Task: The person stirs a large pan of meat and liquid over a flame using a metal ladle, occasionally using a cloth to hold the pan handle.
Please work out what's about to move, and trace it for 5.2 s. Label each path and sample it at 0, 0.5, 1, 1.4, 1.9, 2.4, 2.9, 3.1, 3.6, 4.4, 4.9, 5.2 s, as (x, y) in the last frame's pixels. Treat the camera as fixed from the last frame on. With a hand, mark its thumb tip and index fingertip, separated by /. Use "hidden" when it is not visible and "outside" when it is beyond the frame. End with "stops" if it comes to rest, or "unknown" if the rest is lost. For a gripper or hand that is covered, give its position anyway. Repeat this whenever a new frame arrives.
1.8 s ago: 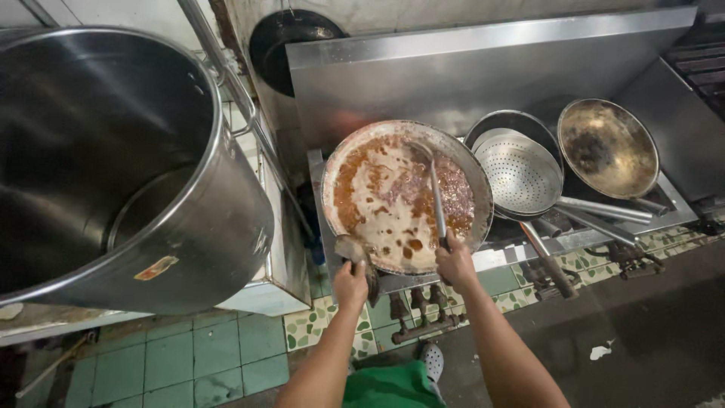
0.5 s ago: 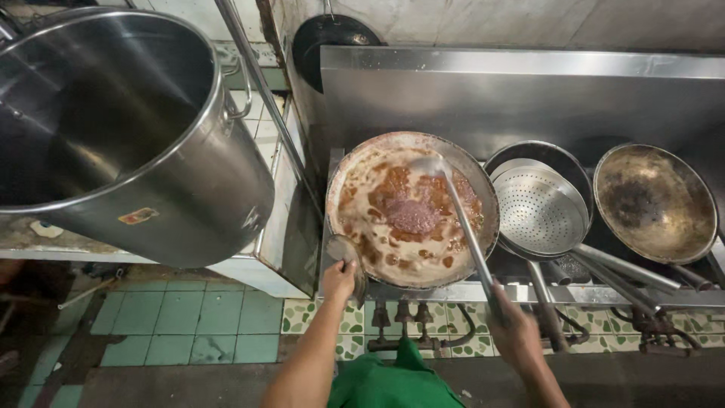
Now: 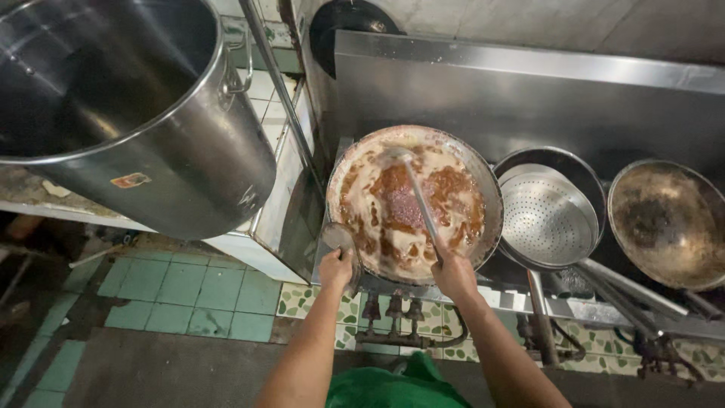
long-handled metal ladle: (420, 202) (424, 238) (468, 270) (533, 278) (495, 273) (458, 250) (435, 237) (412, 216) (394, 235) (464, 274) (462, 195) (467, 214)
right hand: (438, 264)/(435, 233) (462, 304)/(448, 275) (521, 346)/(512, 315) (607, 374)/(593, 338) (553, 337)/(537, 312) (501, 312)/(494, 282) (457, 307)/(465, 277) (438, 277)/(439, 248) (435, 291)/(421, 265) (514, 347)/(503, 314) (484, 256)/(487, 227) (477, 276)/(490, 252)

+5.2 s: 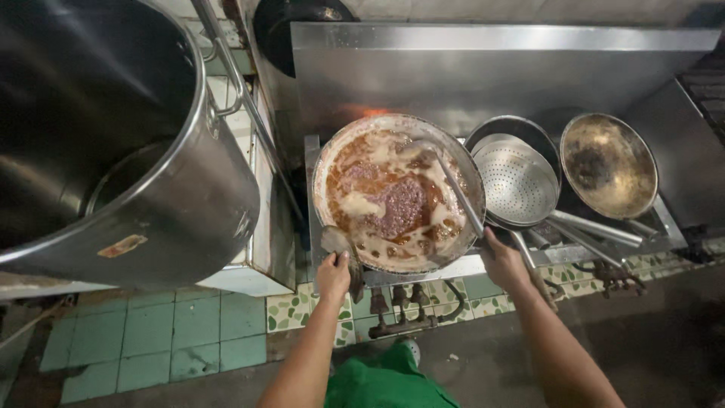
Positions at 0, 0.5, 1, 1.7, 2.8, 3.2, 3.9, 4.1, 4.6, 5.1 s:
long-handled metal ladle: (459, 194) (426, 250) (422, 245) (416, 261) (410, 204) (420, 236) (504, 273) (505, 283) (449, 257) (426, 231)
right hand: (481, 250)/(487, 225) (433, 280)/(429, 273) (433, 314)/(444, 282) (432, 339)/(435, 310) (430, 262)/(426, 234) (452, 298)/(441, 268) (574, 347)/(566, 314) (574, 350)/(562, 319) (494, 319)/(487, 294) (459, 292)/(458, 266)

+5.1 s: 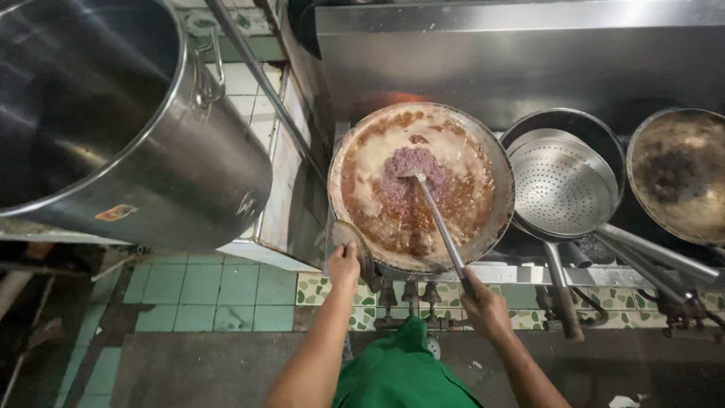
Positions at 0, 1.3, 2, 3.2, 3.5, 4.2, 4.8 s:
long-handled metal ladle: (442, 229) (436, 257) (488, 190) (438, 257) (458, 274) (445, 285) (435, 233)
right hand: (467, 299)/(472, 270) (488, 323)/(468, 297) (517, 268)/(518, 237) (444, 329)/(457, 296) (486, 379)/(494, 339) (474, 368)/(473, 335) (457, 305)/(457, 275)

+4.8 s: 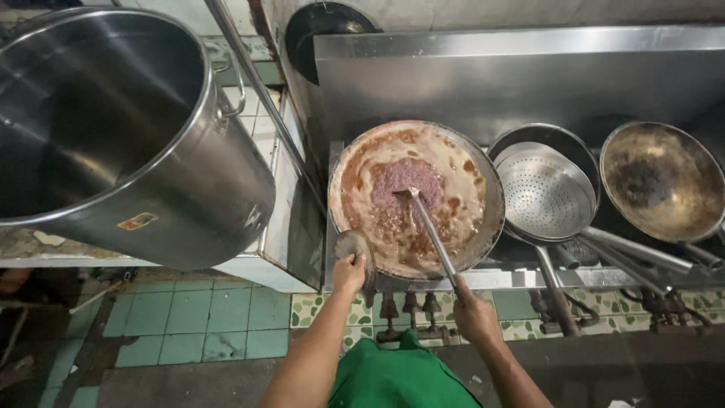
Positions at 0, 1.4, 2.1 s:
long-handled metal ladle: (434, 236) (433, 242) (404, 218)
right hand: (460, 303)/(457, 274) (464, 305)/(451, 277) (446, 267)/(435, 244)

